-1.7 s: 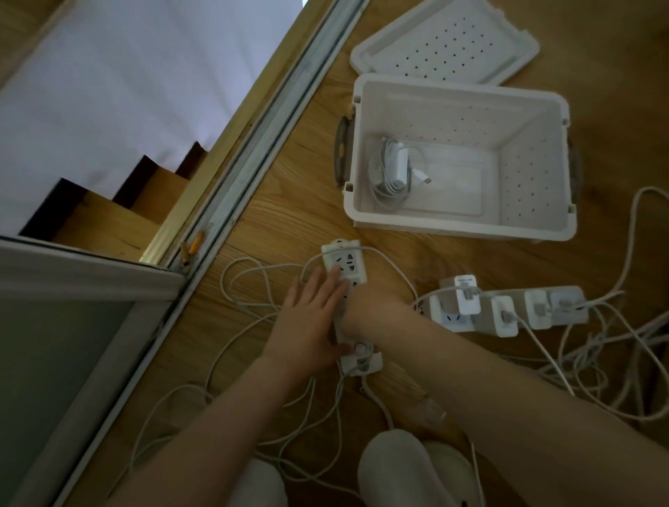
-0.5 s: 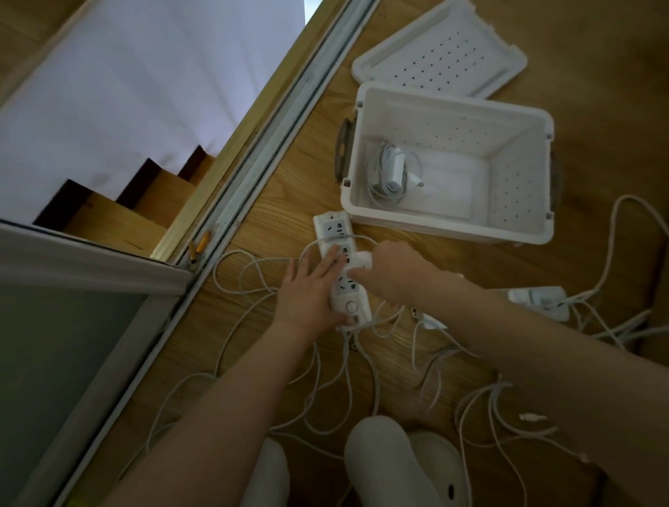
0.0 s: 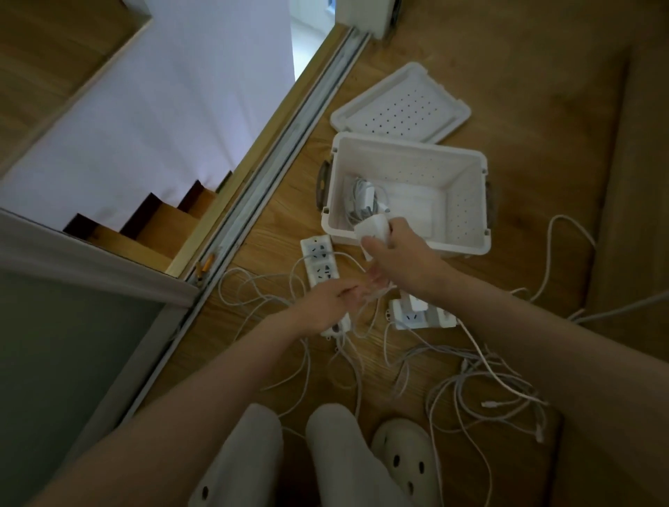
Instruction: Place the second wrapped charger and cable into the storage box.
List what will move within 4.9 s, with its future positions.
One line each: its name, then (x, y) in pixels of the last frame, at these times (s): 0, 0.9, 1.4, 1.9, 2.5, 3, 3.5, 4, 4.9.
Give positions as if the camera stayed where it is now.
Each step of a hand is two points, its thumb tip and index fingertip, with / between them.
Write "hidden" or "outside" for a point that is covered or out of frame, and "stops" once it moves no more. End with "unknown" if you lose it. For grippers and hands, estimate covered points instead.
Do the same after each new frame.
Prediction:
white charger with cable: (373, 231) hidden hidden hidden hidden outside (303, 403) hidden outside
left hand: (359, 288)/(366, 294) (499, 281)/(465, 172) unknown

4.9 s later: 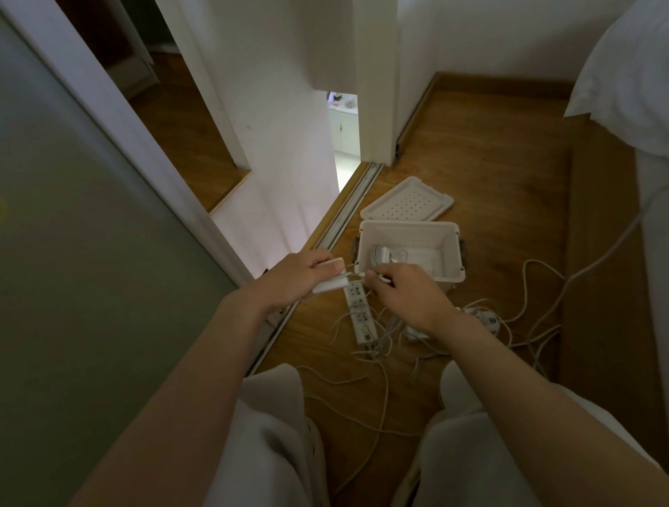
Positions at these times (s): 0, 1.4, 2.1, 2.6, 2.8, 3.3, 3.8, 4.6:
white charger with cable: (330, 278) (347, 261) (331, 265) (337, 233) (334, 232) (330, 273) (340, 256) (354, 234)
left hand: (344, 260)/(344, 275) (349, 235)/(364, 250) (340, 257)/(331, 255) (324, 215)/(345, 223) (327, 210)/(351, 219) (340, 242)/(349, 260) (353, 252)/(343, 244) (372, 229)/(349, 220)
right hand: (366, 267)/(368, 288) (359, 295)/(366, 312) (361, 274)/(353, 286) (330, 312)/(323, 312) (347, 305)/(340, 312) (375, 282)/(376, 281) (376, 255)/(379, 265) (376, 287)/(357, 268)

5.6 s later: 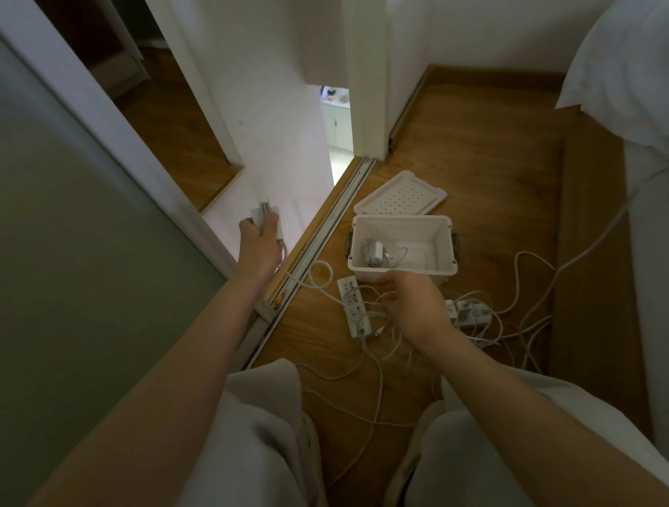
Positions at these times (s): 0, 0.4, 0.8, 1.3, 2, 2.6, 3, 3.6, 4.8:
white charger with cable: (267, 223) (330, 234) (341, 228) (317, 224) (351, 265) (327, 265) (333, 237) (348, 233) (298, 214)
left hand: (272, 209)/(265, 215) (336, 224)/(329, 222) (342, 216)/(353, 218) (319, 206)/(335, 214) (360, 248)/(373, 251) (341, 273)/(334, 255) (344, 236)/(328, 214) (356, 240)/(342, 216) (282, 193)/(306, 195)
right hand: (389, 297)/(376, 275) (368, 307)/(349, 260) (341, 273)/(345, 266) (368, 313)/(351, 299) (358, 289)/(361, 303) (370, 262)/(368, 287) (363, 255)/(350, 276) (374, 254)/(364, 269) (394, 297)/(388, 306)

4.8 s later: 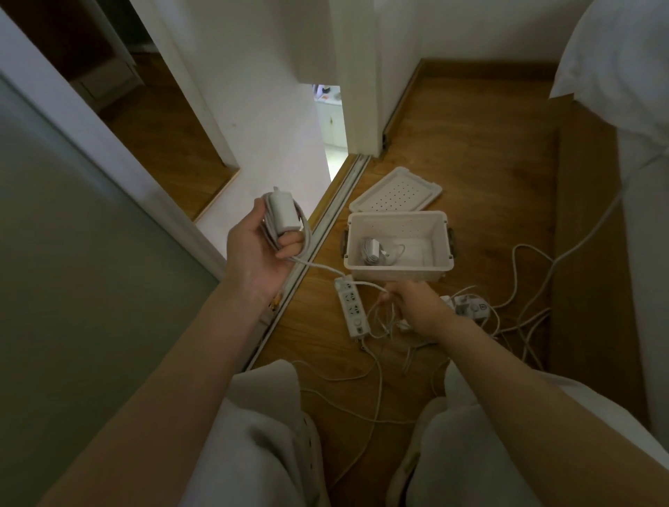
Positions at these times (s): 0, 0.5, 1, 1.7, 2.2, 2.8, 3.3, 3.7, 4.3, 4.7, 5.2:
white charger with cable: (284, 216) (311, 225) (311, 234) (243, 230) (303, 232) (339, 274) (301, 292) (328, 244) (336, 296) (322, 315) (328, 281)
left hand: (265, 197)/(290, 197) (295, 199)/(322, 204) (301, 206)/(323, 218) (240, 207)/(237, 218) (286, 208)/(310, 217) (346, 244)/(365, 263) (320, 266)/(324, 284) (320, 215)/(344, 228) (344, 269)/(357, 297) (349, 301)/(337, 320) (344, 287)/(338, 273)
right hand: (386, 295)/(381, 305) (354, 312)/(341, 253) (331, 278)/(330, 285) (346, 314)/(338, 313) (330, 328)/(330, 269) (344, 304)/(342, 302) (357, 298)/(337, 294) (320, 289)/(328, 264) (358, 303)/(350, 307) (344, 305)/(345, 304) (355, 281)/(356, 300)

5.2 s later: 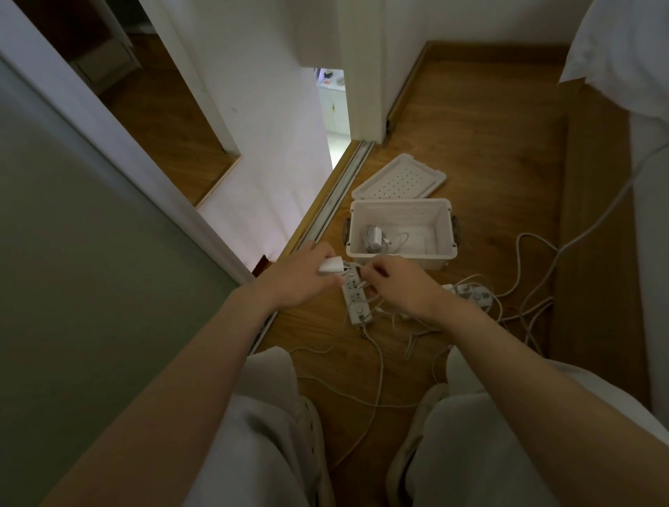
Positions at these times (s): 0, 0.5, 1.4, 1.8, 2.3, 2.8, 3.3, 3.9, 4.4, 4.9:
white charger with cable: (331, 267) (336, 255) (351, 231) (350, 221) (320, 207) (346, 228) (318, 299) (328, 249) (326, 225) (338, 244)
left hand: (348, 273)/(342, 259) (350, 265)/(345, 242) (362, 232)/(347, 215) (359, 212)/(345, 211) (336, 199)/(319, 202) (341, 202)/(362, 210) (340, 285)/(340, 289) (337, 252)/(320, 234) (313, 202)/(336, 215) (342, 211)/(360, 233)
right hand: (359, 267)/(360, 286) (384, 246)/(382, 261) (365, 249)/(365, 271) (362, 248)/(352, 262) (356, 270)/(346, 286) (358, 277)/(366, 290) (370, 273)/(379, 278) (352, 270)/(349, 281) (326, 295)/(314, 298) (353, 280)/(370, 297)

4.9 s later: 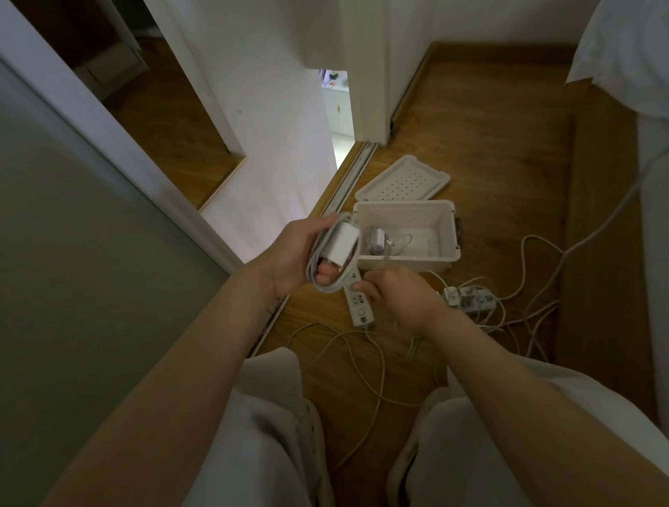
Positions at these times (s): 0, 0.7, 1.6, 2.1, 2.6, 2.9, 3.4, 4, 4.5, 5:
white charger with cable: (338, 247) (320, 280) (328, 235) (330, 229) (320, 221) (312, 213) (318, 296) (328, 250) (332, 228) (350, 235)
left hand: (341, 213)/(360, 236) (345, 261)/(333, 271) (343, 233)/(323, 225) (335, 210)/(342, 220) (312, 200)/(328, 207) (298, 190)/(319, 196) (331, 284)/(347, 289) (337, 267)/(332, 231) (349, 240)/(324, 211) (359, 244)/(352, 217)
right hand: (352, 283)/(369, 300) (360, 256)/(379, 258) (351, 262)/(341, 274) (339, 287)/(334, 290) (326, 292)/(329, 259) (337, 289)/(335, 302) (355, 286)/(364, 301) (362, 244)/(349, 263) (365, 236)/(354, 244) (399, 225)/(383, 237)

